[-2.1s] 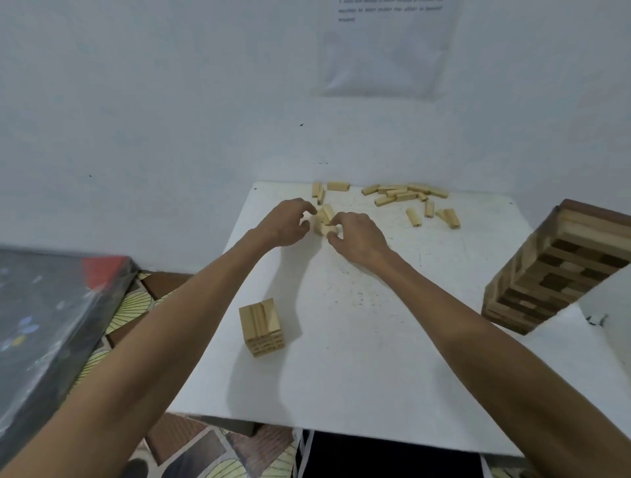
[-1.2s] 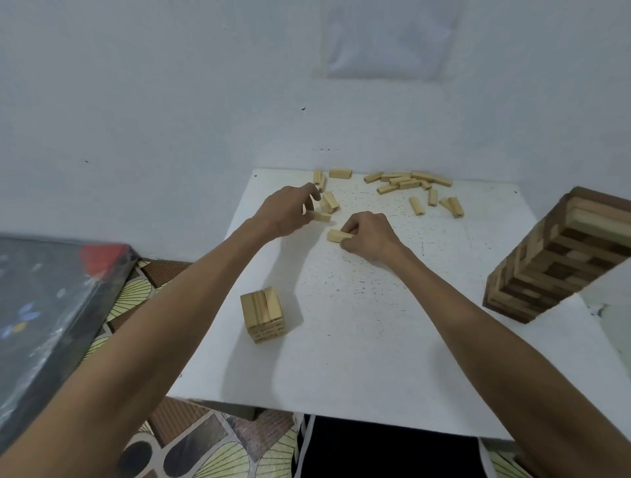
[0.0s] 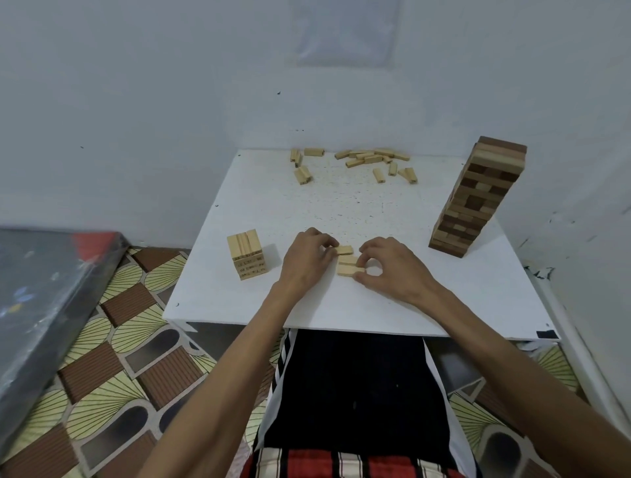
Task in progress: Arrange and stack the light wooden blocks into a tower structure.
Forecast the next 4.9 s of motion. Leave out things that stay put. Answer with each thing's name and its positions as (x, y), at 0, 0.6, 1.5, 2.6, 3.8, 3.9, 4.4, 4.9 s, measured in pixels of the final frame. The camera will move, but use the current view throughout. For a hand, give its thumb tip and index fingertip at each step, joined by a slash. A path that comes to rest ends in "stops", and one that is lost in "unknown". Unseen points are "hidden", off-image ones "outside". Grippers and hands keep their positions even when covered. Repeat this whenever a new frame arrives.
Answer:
light wooden block: (343, 250) (351, 254) (340, 238) (241, 232) stops
pair of light wooden blocks: (349, 265) (354, 265) (341, 247) (244, 242) stops
left hand: (334, 247)/(338, 246) (350, 272)/(342, 246) (335, 256)/(332, 234) (238, 251)/(233, 220) (240, 253)/(233, 219) (239, 253)/(233, 220) (228, 242)/(226, 222) (201, 223)/(211, 213)
right hand: (355, 275)/(361, 268) (364, 271)/(360, 242) (351, 259)/(342, 232) (256, 244)/(239, 213) (257, 246)/(241, 214) (256, 247)/(241, 215) (253, 241)/(244, 210) (263, 214)/(246, 215)

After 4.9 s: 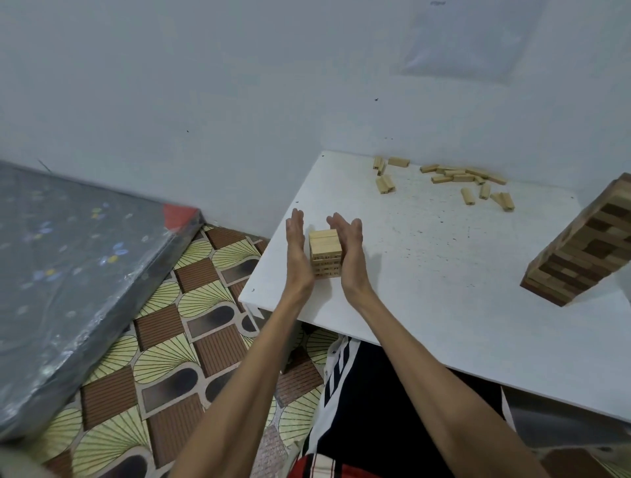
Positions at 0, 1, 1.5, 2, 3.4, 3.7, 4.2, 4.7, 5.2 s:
light wooden block: hidden hidden hidden hidden (371, 179) (380, 178) (410, 238) (407, 269) (412, 284)
pair of light wooden blocks: hidden hidden hidden hidden (390, 195) (395, 199) (424, 268) (423, 288) (426, 288)
left hand: (292, 219)/(298, 210) (300, 220)/(305, 210) (324, 191)/(332, 184) (376, 187)/(379, 181) (365, 182)/(364, 183) (374, 179)/(371, 175) (401, 241)/(405, 238) (400, 266)/(400, 267) (400, 287)/(411, 275)
right hand: (351, 220)/(330, 217) (348, 224)/(334, 216) (368, 209)/(363, 203) (395, 195)/(397, 188) (393, 197)/(397, 190) (400, 201)/(405, 186) (433, 275)/(428, 267) (428, 297)/(424, 284) (440, 291)/(435, 284)

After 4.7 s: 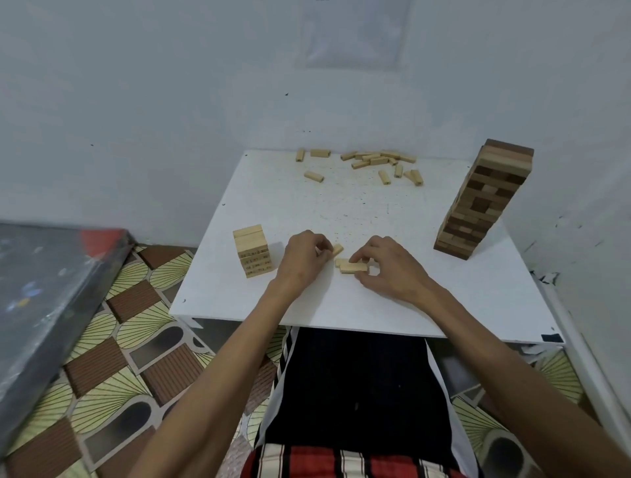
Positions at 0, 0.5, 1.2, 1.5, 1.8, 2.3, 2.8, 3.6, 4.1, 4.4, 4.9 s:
light wooden block: (335, 251) (342, 264) (344, 266) (346, 268) (338, 255) (256, 225) (235, 234) stops
pair of light wooden blocks: (351, 266) (354, 266) (357, 268) (360, 268) (352, 255) (271, 223) (250, 231) stops
left hand: (329, 249)/(330, 251) (330, 269)/(339, 257) (350, 280)/(347, 257) (356, 280)/(352, 255) (347, 267)/(343, 242) (268, 237)/(261, 215) (247, 244)/(240, 223) (250, 249)/(242, 223) (243, 252)/(237, 226) stops
right hand: (357, 274)/(352, 263) (366, 266)/(361, 261) (358, 281)/(358, 255) (357, 282)/(356, 256) (352, 269)/(348, 244) (273, 236)/(267, 211) (251, 243)/(245, 219) (254, 247)/(247, 216) (263, 242)/(253, 215) (261, 244)/(254, 223) (261, 243)/(254, 223)

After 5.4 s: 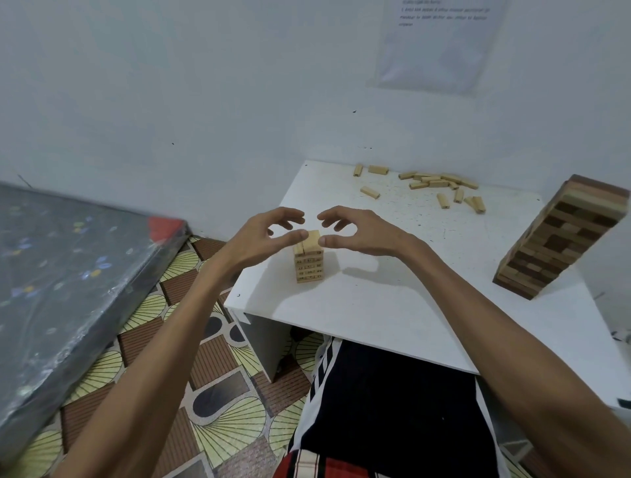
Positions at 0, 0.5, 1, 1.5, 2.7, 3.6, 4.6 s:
light wooden block: hidden hidden hidden (424, 179) (401, 244) (410, 271) (408, 272)
pair of light wooden blocks: hidden hidden hidden (444, 196) (427, 265) (408, 282) (408, 283)
left hand: (306, 230)/(304, 216) (365, 207)/(366, 201) (414, 210)/(417, 202) (420, 190)/(423, 181) (395, 248)/(394, 241) (405, 289)/(404, 266) (397, 290)/(394, 272)
right hand: (320, 239)/(320, 218) (375, 217)/(375, 208) (438, 210)/(442, 202) (440, 201)/(448, 195) (428, 275)/(441, 245) (410, 288)/(414, 260) (417, 294)/(411, 277)

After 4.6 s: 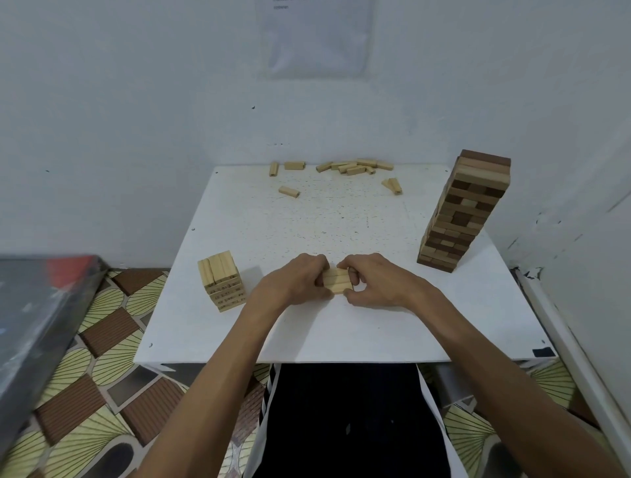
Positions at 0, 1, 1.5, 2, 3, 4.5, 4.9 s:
light wooden block: (336, 272) (283, 233) (206, 253) (211, 255) stops
pair of light wooden blocks: (338, 283) (285, 245) (210, 265) (215, 267) stops
left hand: (329, 293)/(323, 274) (279, 259)/(272, 225) (207, 276)/(192, 245) (208, 278)/(195, 250) (212, 289)/(200, 245) (167, 250)/(196, 232) (175, 246)/(201, 229)
right hand: (348, 293)/(340, 276) (298, 253)/(283, 214) (221, 268)/(203, 231) (227, 271)/(207, 236) (226, 276)/(211, 237) (231, 238)/(219, 233) (227, 239)/(216, 231)

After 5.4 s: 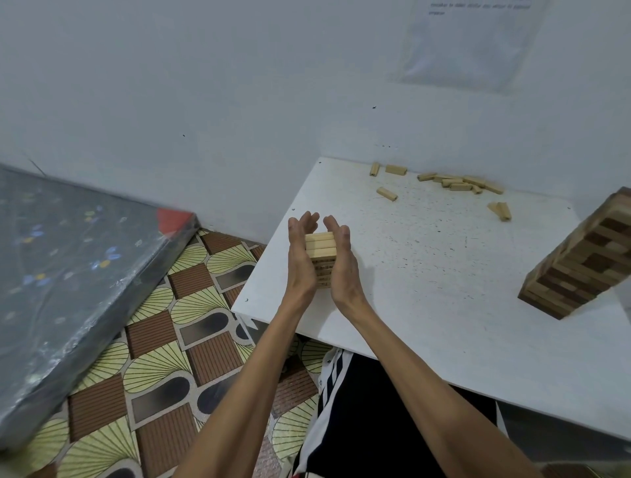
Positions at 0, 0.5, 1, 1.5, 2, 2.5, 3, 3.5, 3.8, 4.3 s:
light wooden block: hidden hidden hidden (463, 186) (463, 186) (463, 186) (464, 184) (464, 192) (456, 207) (423, 259)
pair of light wooden blocks: (501, 211) (501, 211) (501, 211) (501, 211) (501, 211) (498, 208) (495, 205) (478, 210) (475, 223) (444, 278)
left hand: (294, 220)/(315, 214) (288, 224)/(309, 215) (294, 222)/(313, 215) (281, 207)/(301, 202) (407, 209)/(406, 199) (453, 203)/(455, 189) (453, 195)/(460, 184) (453, 196)/(462, 184) (448, 205)/(451, 189) (420, 265)/(415, 241)
right hand: (343, 227)/(326, 215) (347, 229)/(329, 221) (341, 229)/(327, 221) (365, 227)/(351, 222) (418, 220)/(424, 210) (471, 208)/(481, 202) (490, 221)/(499, 208) (484, 217)/(497, 196) (480, 231)/(499, 205) (450, 285)/(459, 251)

